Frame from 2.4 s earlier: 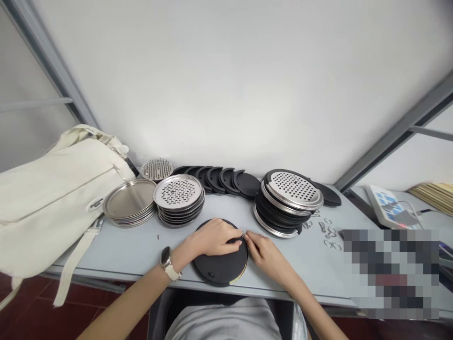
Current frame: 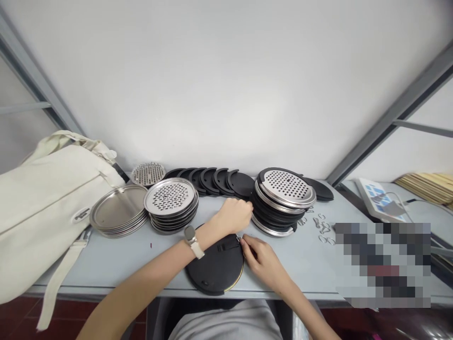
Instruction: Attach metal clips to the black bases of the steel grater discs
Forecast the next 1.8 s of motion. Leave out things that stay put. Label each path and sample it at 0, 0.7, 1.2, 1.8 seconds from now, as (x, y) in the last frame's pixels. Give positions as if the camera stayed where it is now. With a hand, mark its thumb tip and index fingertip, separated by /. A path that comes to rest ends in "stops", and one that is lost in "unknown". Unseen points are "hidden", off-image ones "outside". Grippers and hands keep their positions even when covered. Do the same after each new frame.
left hand: (247, 214)/(243, 216) (244, 216)/(242, 208) (233, 227)/(237, 229) (236, 227)/(242, 229)

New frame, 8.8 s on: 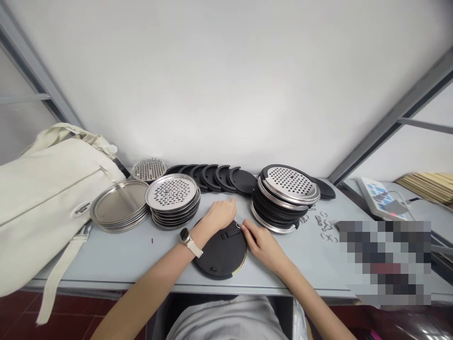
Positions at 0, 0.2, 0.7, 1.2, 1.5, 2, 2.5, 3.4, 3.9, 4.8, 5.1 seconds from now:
small metal wire clip: (239, 226) (238, 225) (239, 224) (241, 226) (240, 225) (242, 226) (241, 226) (240, 225) (241, 226) (244, 227) (248, 231)
right hand: (243, 227)/(246, 238) (242, 227)/(246, 238) (243, 227)/(248, 238) (243, 226)/(249, 238) (243, 226)/(247, 238) (243, 227)/(247, 239) (244, 227)/(246, 239) (242, 226)/(243, 236) (243, 227)/(244, 237) (246, 231)/(250, 242) (251, 236)/(256, 249)

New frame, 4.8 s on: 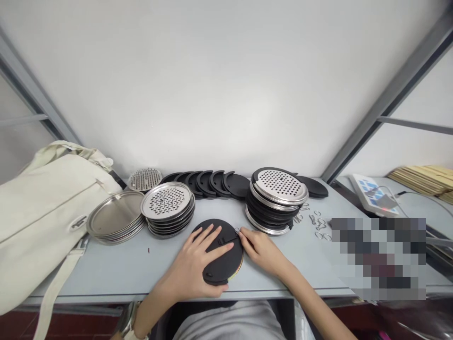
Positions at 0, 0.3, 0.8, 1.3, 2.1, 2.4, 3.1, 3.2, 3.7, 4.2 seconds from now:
small metal wire clip: (238, 231) (242, 235) (247, 238) (237, 227) (235, 232) (237, 232) stops
right hand: (240, 235)/(244, 246) (245, 240)/(250, 253) (252, 239)/(249, 247) (244, 229)/(241, 232) (240, 239)/(234, 232) (242, 239)/(238, 237) (243, 240)/(235, 231) (244, 240)/(236, 232) (244, 241)/(236, 234) (242, 244)/(238, 240)

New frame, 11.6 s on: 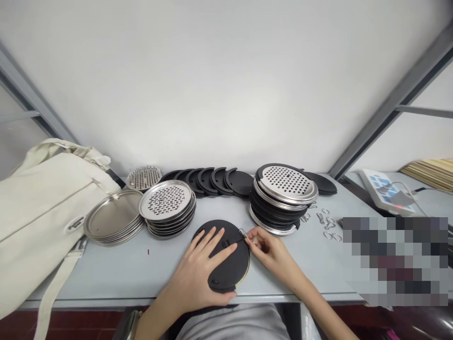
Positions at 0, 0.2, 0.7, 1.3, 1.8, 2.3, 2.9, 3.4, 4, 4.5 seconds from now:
right hand: (247, 239)/(248, 243) (247, 241)/(251, 248) (249, 244)/(253, 249) (251, 246)/(252, 254) (248, 247)/(254, 256) (247, 239)/(248, 248) (247, 238)/(250, 247) (247, 240)/(248, 249) (246, 243)/(253, 254) (247, 244)/(256, 255)

